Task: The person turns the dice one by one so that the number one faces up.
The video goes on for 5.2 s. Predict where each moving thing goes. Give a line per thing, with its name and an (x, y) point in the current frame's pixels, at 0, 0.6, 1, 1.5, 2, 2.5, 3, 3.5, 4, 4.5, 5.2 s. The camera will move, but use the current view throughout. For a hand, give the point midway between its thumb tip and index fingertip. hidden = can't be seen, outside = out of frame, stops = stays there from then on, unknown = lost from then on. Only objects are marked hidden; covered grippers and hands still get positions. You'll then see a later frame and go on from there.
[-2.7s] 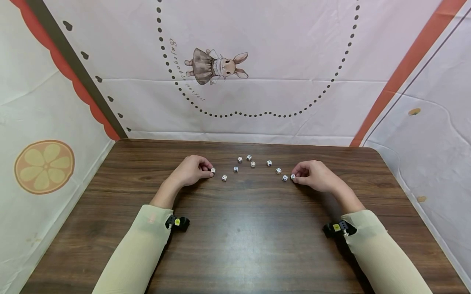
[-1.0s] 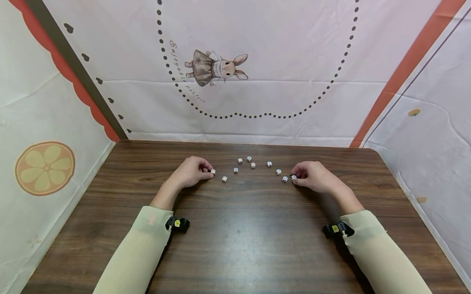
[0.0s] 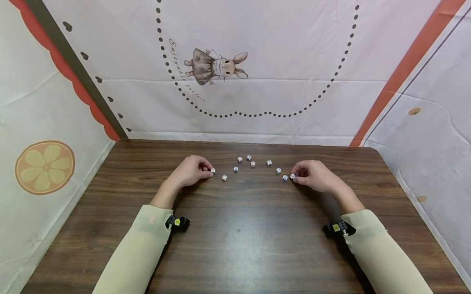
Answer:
small white die: (292, 176) (295, 176) (294, 176) (295, 176) (293, 175) (294, 176) (294, 175) (286, 175) (273, 186) (269, 190) (269, 190)
right hand: (292, 178) (294, 178) (292, 179) (293, 178) (291, 177) (292, 178) (293, 177) (285, 178) (272, 188) (268, 192) (284, 181)

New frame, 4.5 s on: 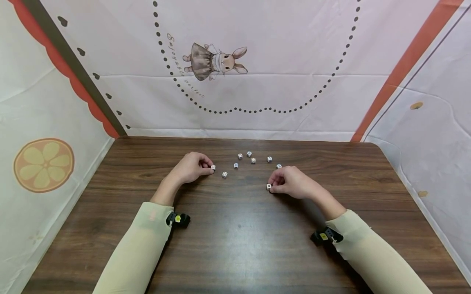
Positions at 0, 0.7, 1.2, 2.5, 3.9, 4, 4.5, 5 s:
right hand: (268, 189) (284, 177) stops

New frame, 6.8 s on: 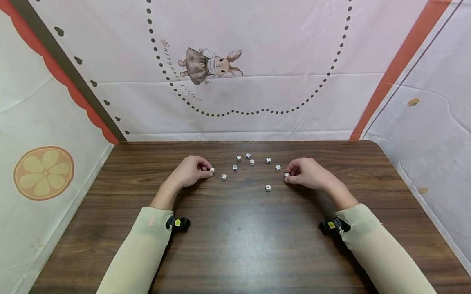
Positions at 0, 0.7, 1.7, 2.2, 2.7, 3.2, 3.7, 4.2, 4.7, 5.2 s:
small white die: (287, 176) (287, 174) (286, 173) (286, 174) (287, 174) (287, 175) (285, 177) (281, 181) (275, 186) (273, 187)
right hand: (285, 178) (283, 177) (283, 175) (285, 176) (285, 175) (286, 176) (285, 178) (280, 184) (274, 188) (273, 189)

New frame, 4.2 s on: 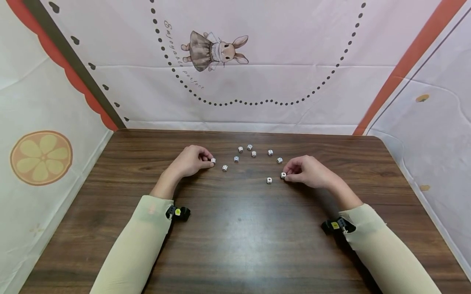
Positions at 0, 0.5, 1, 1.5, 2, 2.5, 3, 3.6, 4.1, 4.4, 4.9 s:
small white die: (283, 175) (277, 180) stops
right hand: (283, 178) (276, 182) (275, 182) (274, 183) (275, 180) (282, 167) (277, 161) (275, 162) (279, 162) stops

